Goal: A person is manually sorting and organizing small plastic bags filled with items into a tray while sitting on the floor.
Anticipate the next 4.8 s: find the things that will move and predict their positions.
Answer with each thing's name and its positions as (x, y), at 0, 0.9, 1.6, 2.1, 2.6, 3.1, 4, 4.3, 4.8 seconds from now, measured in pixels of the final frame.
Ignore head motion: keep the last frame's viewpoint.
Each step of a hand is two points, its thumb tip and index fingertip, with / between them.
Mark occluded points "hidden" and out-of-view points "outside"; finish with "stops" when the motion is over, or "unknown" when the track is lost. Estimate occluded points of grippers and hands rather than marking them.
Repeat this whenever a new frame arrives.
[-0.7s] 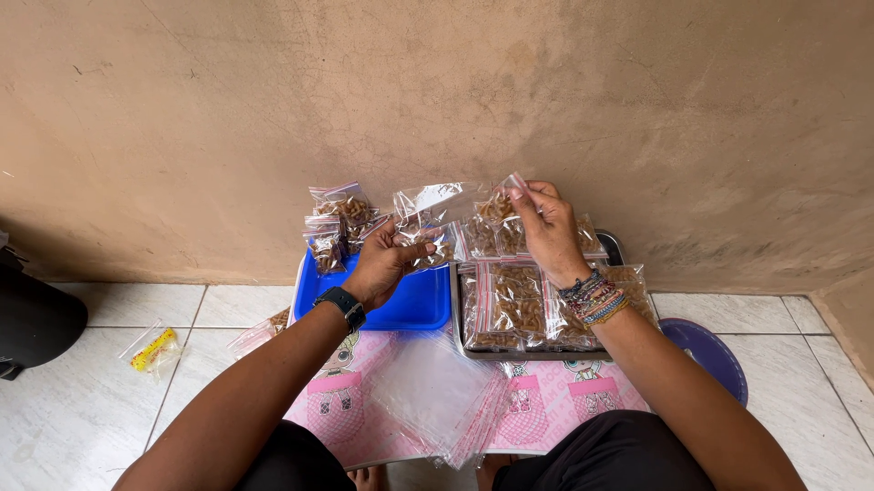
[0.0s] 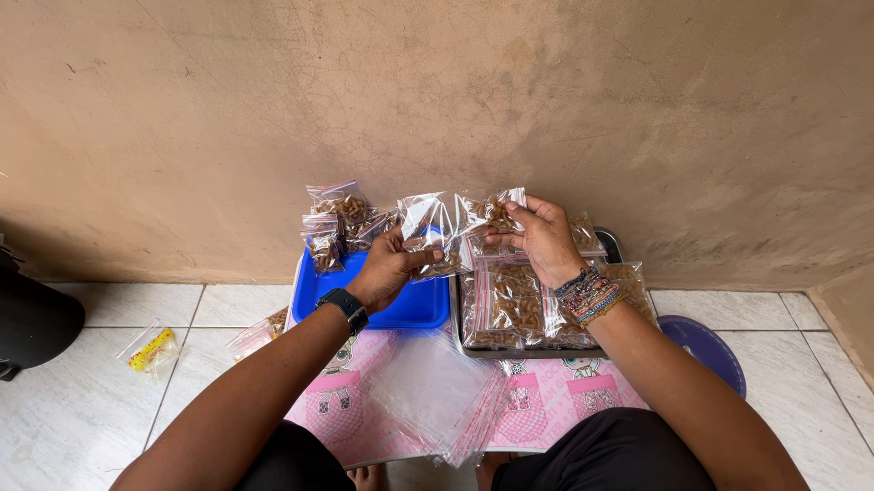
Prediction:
large clear zip bag of snack packets: (437, 233) (447, 247) (450, 259) (451, 258) (448, 260) (451, 258) (457, 252) stops
small zip packet of brown snacks: (497, 214) (470, 237) (456, 249) hidden hidden hidden hidden hidden hidden
left hand: (441, 259)/(431, 233) (448, 271)/(441, 248) (466, 280)/(466, 250) (443, 243)/(450, 246) (442, 242)/(448, 245) (450, 253)/(452, 244) (443, 241)/(441, 237) (441, 238)/(441, 238) (440, 233)/(431, 242)
right hand: (512, 204)/(502, 206) (476, 243)/(486, 231) (473, 253)/(474, 247) (493, 214)/(480, 227) (487, 208)/(491, 215) (479, 231)/(480, 234) (472, 240)/(471, 230) (466, 253)/(469, 229) (466, 243)/(471, 231)

